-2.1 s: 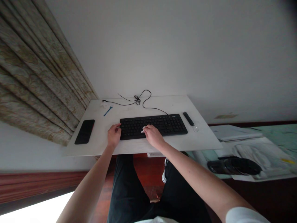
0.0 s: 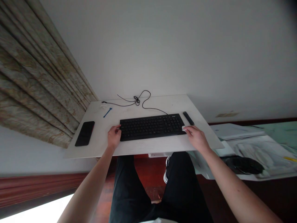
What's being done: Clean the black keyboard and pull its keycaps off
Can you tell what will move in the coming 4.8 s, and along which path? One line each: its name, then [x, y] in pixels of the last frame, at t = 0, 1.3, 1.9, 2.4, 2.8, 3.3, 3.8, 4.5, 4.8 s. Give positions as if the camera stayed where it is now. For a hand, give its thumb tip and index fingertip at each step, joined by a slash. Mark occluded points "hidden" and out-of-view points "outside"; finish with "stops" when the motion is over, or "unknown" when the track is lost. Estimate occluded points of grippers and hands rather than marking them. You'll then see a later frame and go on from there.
white cleaning wipe: [184, 128] [126, 136] [169, 127] [135, 132] [130, 127] [125, 121] [163, 117] [158, 120] [133, 124]
left hand: [119, 131]/[121, 126] [116, 128]/[122, 127] [119, 127]/[122, 128] [116, 129]/[122, 127] [113, 127]/[118, 123] [116, 127]/[121, 125] stops
right hand: [186, 131]/[182, 131] [128, 138]/[127, 141] [171, 128]/[169, 129] [137, 132]/[134, 134] [117, 132]/[114, 132] [126, 123]/[125, 125] [165, 118]/[161, 119] [160, 122]/[156, 122] [135, 125]/[132, 126]

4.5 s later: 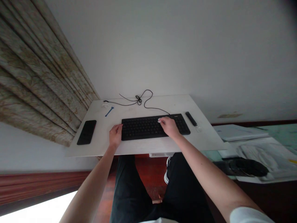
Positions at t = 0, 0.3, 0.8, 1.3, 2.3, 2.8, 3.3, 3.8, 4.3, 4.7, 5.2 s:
white cleaning wipe: [160, 120] [134, 124] [123, 127] [166, 121] [134, 129] [146, 128] [158, 128] [186, 125] [180, 129] [143, 135] [144, 132]
right hand: [162, 122]/[158, 121] [137, 124]/[133, 125] [125, 130]/[122, 131] [167, 124]/[163, 124] [136, 130]/[133, 132] [122, 136]/[120, 138] [160, 130]/[155, 131] [189, 127]/[184, 128] [181, 132]/[180, 132] [146, 137]/[142, 138] [122, 139]/[120, 141]

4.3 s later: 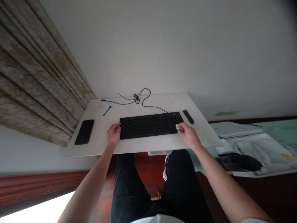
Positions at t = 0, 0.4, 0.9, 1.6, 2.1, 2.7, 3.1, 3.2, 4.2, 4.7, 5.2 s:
white cleaning wipe: [177, 127] [141, 133] [142, 131] [142, 126] [152, 136] [125, 128] [120, 124] [118, 123] [107, 115] stops
slim black cleaning tool: [188, 116] [188, 116] [188, 116] [188, 116] [188, 116] [188, 116] [189, 116] [188, 116] [169, 95] stops
left hand: [119, 128]/[121, 124] [118, 127]/[121, 124] [115, 127]/[121, 124] [115, 124]/[118, 123] [153, 142]/[154, 133] [125, 131]/[125, 132] unknown
right hand: [179, 130]/[177, 130] [144, 136]/[141, 136] [120, 138]/[118, 140] [142, 128]/[145, 130] [154, 140]/[156, 136] [186, 127]/[186, 127] [190, 121]/[193, 119] [190, 120]/[191, 119] [172, 96]/[174, 94] [181, 103]/[182, 103] [179, 127]/[180, 120]

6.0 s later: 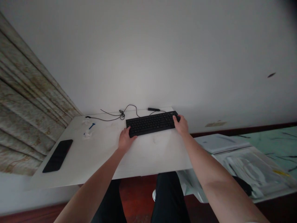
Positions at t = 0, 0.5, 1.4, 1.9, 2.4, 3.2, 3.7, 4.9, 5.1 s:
black keyboard: [153, 123] [153, 123] [154, 123] [153, 123] [149, 126] [125, 140] [125, 145] [127, 147] [127, 147]
left hand: [135, 136]/[130, 127] [134, 136]/[130, 129] [125, 150]/[126, 147] [131, 128]/[128, 124] [122, 129]/[120, 124] [88, 149]/[88, 142] [89, 150]/[88, 146] [90, 140]/[90, 136] [90, 132]/[89, 129]
right hand: [174, 116]/[177, 116] [171, 121]/[175, 117] [173, 132]/[178, 128] [176, 115]/[180, 116] [177, 119]/[177, 122] [156, 136]/[158, 137] [159, 136]/[160, 146] [161, 136]/[160, 143] [161, 136]/[160, 142]

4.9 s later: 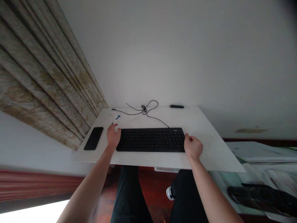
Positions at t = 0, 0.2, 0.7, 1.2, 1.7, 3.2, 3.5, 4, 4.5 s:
black keyboard: [151, 140] [151, 140] [151, 140] [151, 139] [173, 123] [155, 140] [154, 141] stops
left hand: [119, 129]/[118, 126] [118, 122]/[117, 119] [129, 126]/[127, 123] [132, 151]/[129, 140] [143, 150]/[146, 138] [123, 136]/[116, 127] [125, 140]/[122, 134] [126, 142]/[129, 138] [126, 139]/[118, 129]
right hand: [187, 134]/[185, 141] [187, 134]/[185, 140] [186, 133]/[184, 139] [180, 133]/[181, 139] [197, 118]/[198, 114] [155, 143]/[145, 137] [153, 145]/[143, 139] [144, 149]/[142, 137] [151, 148]/[143, 141]

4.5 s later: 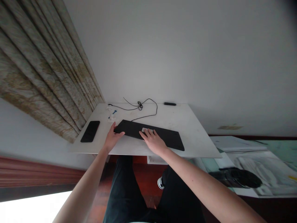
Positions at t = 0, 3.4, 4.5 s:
right hand: [146, 139]/[139, 133] [152, 136]/[145, 130] [150, 132]/[143, 128]

